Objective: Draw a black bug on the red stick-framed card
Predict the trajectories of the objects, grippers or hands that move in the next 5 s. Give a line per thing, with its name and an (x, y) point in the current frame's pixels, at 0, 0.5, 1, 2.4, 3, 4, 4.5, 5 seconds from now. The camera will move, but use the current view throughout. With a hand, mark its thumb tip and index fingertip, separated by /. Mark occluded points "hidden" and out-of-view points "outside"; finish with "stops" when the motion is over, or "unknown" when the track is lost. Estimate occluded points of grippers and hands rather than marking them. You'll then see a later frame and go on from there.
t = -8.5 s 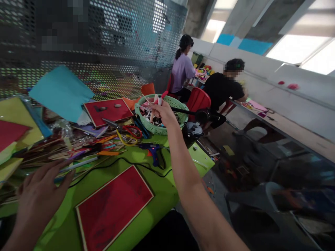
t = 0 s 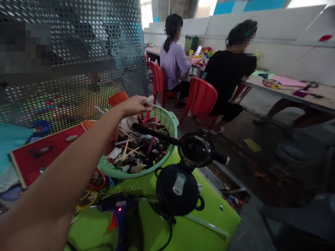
pink and white marker pair: (148, 112) (78, 131) hidden hidden hidden hidden hidden hidden
left hand: (151, 112)/(148, 112) (86, 120)/(75, 125) unknown

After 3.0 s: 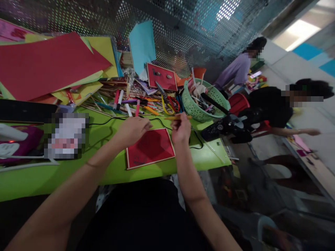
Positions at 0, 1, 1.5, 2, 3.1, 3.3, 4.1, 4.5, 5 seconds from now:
yellow pencil: (177, 118) (157, 140) (157, 141) (156, 142) (158, 141) (158, 141) (158, 141) (156, 142) (154, 143)
left hand: (148, 126)/(144, 131) (130, 158)/(136, 156) (130, 160)/(136, 156) (129, 161)/(136, 157) (129, 170)/(136, 163) stops
right hand: (181, 111)/(176, 118) (152, 139)/(157, 140) (152, 142)/(155, 142) (151, 142)/(154, 142) (154, 141)/(155, 142) (155, 141)/(156, 141) (154, 141)/(155, 142) (151, 143)/(153, 143) (150, 143)/(152, 143)

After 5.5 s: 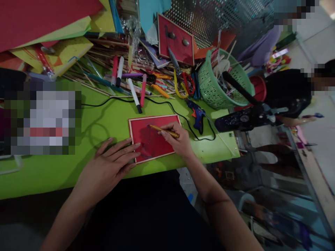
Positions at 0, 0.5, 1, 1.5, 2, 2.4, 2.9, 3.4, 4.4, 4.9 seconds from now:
right hand: (160, 131)/(161, 130) (164, 130)/(165, 130) (161, 131)/(162, 131) (163, 130)/(165, 131) (166, 128)/(168, 126) (159, 127)/(162, 128) (161, 131)/(164, 132) (159, 133)/(161, 133) (159, 134)/(161, 133) (163, 130)/(166, 131)

